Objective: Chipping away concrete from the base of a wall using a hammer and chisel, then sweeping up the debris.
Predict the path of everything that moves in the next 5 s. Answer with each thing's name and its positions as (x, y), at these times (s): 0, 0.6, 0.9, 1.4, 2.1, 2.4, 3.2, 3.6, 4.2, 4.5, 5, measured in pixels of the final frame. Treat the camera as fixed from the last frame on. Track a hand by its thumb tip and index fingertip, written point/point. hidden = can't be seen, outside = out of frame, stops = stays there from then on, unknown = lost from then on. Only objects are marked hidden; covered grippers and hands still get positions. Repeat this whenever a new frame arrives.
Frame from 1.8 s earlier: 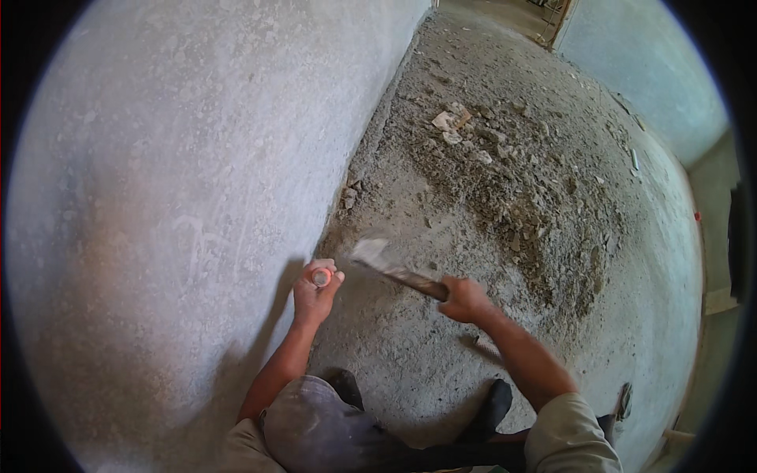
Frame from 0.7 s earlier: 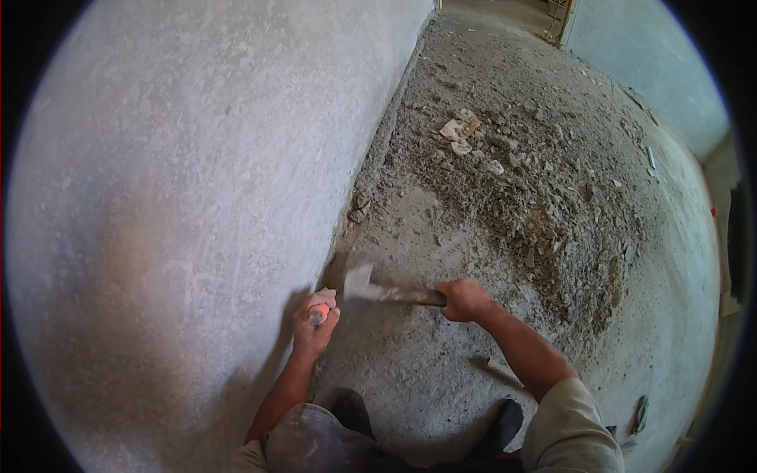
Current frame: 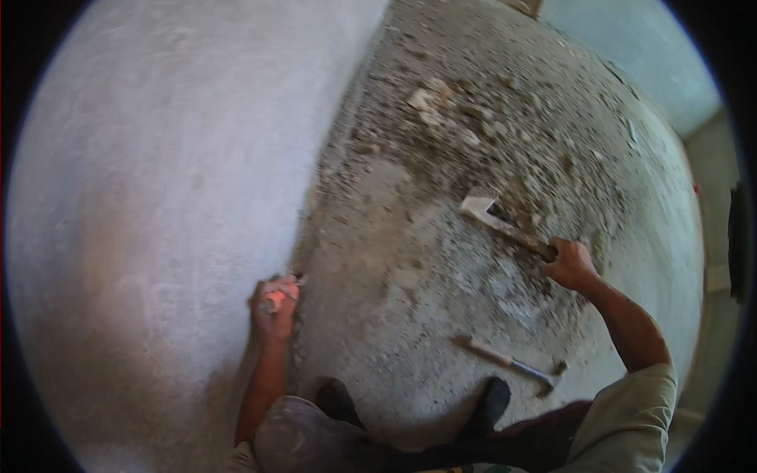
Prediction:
chisel with orange grip: (277, 299) (296, 299) (311, 273) (343, 157) (331, 55) (349, 76) (353, 12) (356, 35) (359, 49) stops
flat-bladed hatchet: (506, 229) (600, 335) (611, 329) (611, 329) (611, 329) (611, 329) hidden hidden hidden hidden hidden
claw hammer with wooden handle: (518, 364) (518, 364) (518, 364) (513, 367) (673, 215) (625, 137) (486, 126) (483, 111) outside outside (427, 15)
left hand: (292, 294)/(285, 291) (316, 291)/(307, 283) (335, 270)/(326, 266) (370, 160)/(359, 153) (359, 53)/(344, 57) (365, 66)/(356, 72) (368, 14)/(361, 11) (371, 38)/(361, 36) (373, 55)/(365, 54) stops
right hand: (543, 267)/(548, 255) (579, 371)/(586, 373) (537, 381)/(544, 369) (516, 374)/(512, 377) (669, 208)/(673, 198) (635, 197)/(637, 194) (501, 157)/(504, 162) (499, 137)/(499, 141) (453, 12)/(444, 29) (449, 9)/(445, 27) (435, 26)/(439, 49)

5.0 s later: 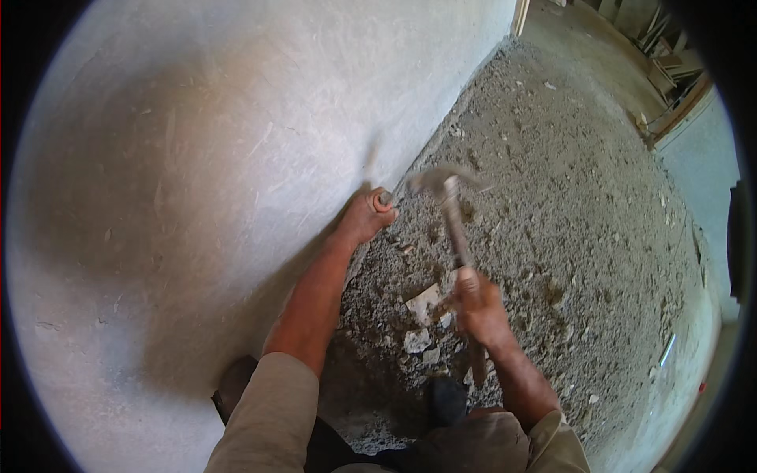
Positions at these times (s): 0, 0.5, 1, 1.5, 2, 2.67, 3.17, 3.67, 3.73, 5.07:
chisel with orange grip: (383, 201) (369, 204) (389, 197) (384, 199) (380, 198) (446, 285) (361, 219) (362, 228) (366, 226) (361, 221)
claw hammer with wooden handle: (460, 251) (421, 257) (568, 245) (657, 223) (606, 205) (497, 289) (490, 274) (418, 271) (429, 265) (612, 248)
left hand: (394, 211)/(384, 206) (387, 210)/(381, 208) (402, 211)/(393, 205) (397, 211)/(387, 207) (391, 212)/(383, 206) (462, 285)/(442, 285) (383, 235)/(367, 235) (383, 239)/(367, 236) (389, 237)/(372, 234) (380, 235)/(366, 232)
right hand: (467, 264)/(458, 290) (461, 268)/(476, 269) (546, 267)/(526, 251) (717, 253)/(668, 213) (614, 211)/(564, 216) (499, 295)/(490, 318) (497, 295)/(483, 314) (435, 286)/(438, 295) (435, 295)/(440, 303) (636, 244)/(593, 244)

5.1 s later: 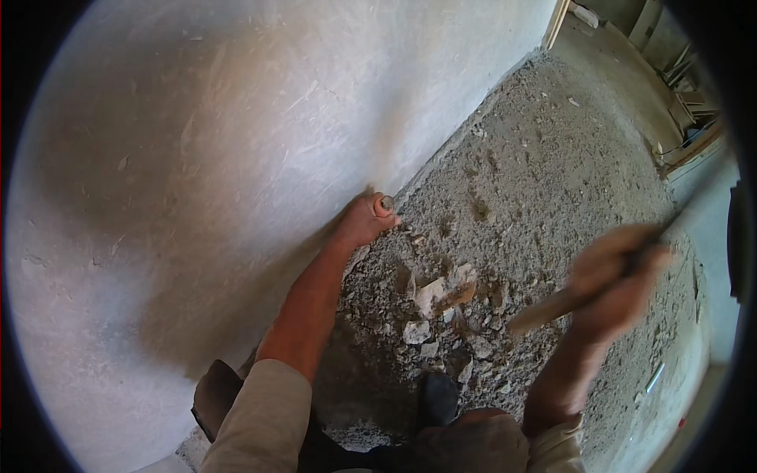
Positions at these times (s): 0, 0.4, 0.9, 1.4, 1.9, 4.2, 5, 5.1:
chisel with orange grip: (384, 205) (391, 204) (386, 203) (402, 202) (446, 290) (373, 228) (366, 225) (366, 225)
claw hammer with wooden handle: (633, 258) (464, 270) (443, 273) (621, 265) (498, 300) (603, 310) (498, 249) (528, 243)
left hand: (402, 221)/(388, 216) (407, 215)/(393, 207) (402, 223)/(392, 212) (407, 220)/(392, 210) (451, 292)/(440, 285) (390, 241)/(375, 237) (377, 238)/(367, 230) (378, 240)/(367, 232)
right hand: (654, 257)/(616, 251) (471, 283)/(462, 297) (448, 294)/(454, 292) (569, 280)/(551, 262) (492, 310)/(481, 322) (452, 343)/(456, 314) (483, 308)/(468, 313) (515, 298)/(489, 307)

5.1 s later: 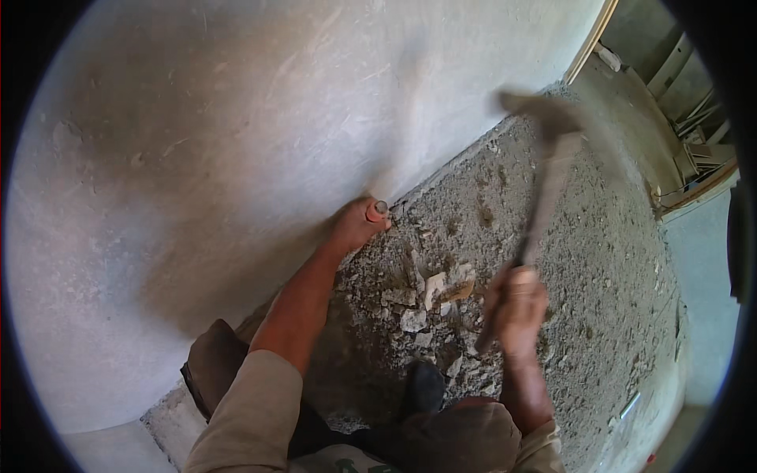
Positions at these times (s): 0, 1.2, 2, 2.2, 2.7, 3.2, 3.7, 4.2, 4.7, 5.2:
chisel with orange grip: (378, 210) (367, 233) (374, 241) (354, 240) (361, 236) (360, 235) (358, 234) stops
claw hammer with wooden handle: (535, 231) (468, 316) (473, 285) (435, 289) (413, 292) (576, 307) (632, 272) (624, 271) (579, 259) (458, 272)
left hand: (387, 226)/(378, 217) (391, 248)/(372, 245) (385, 254)/(373, 245) (370, 254)/(361, 244) (373, 250)/(365, 241) (374, 249)/(363, 241) (368, 250)/(358, 242) stops
right hand: (522, 275)/(494, 287) (467, 324)/(459, 346) (448, 315)/(456, 315) (441, 317)/(433, 328) (415, 314)/(419, 322) (567, 311)/(535, 299) (656, 308)/(608, 276) (641, 275)/(592, 266) (581, 283)/(550, 277) (463, 298)/(455, 314)

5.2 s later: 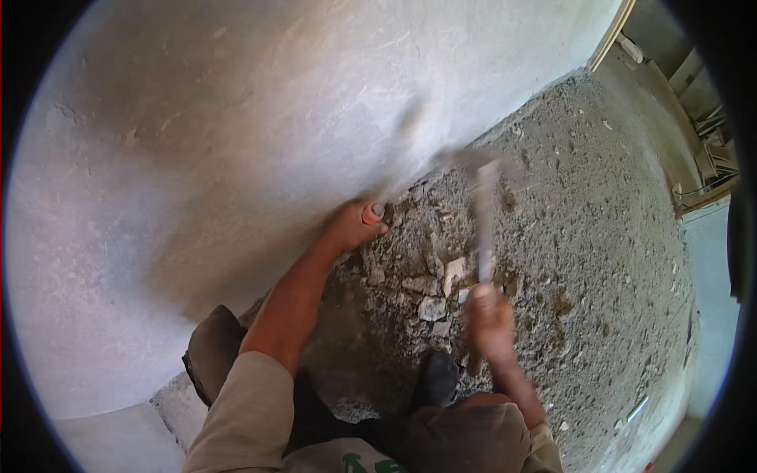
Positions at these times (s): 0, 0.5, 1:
claw hammer with wooden handle: (484, 258) (442, 267) (431, 272)
right hand: (488, 286)/(478, 302) (442, 286)/(444, 300) (452, 299)/(455, 305)

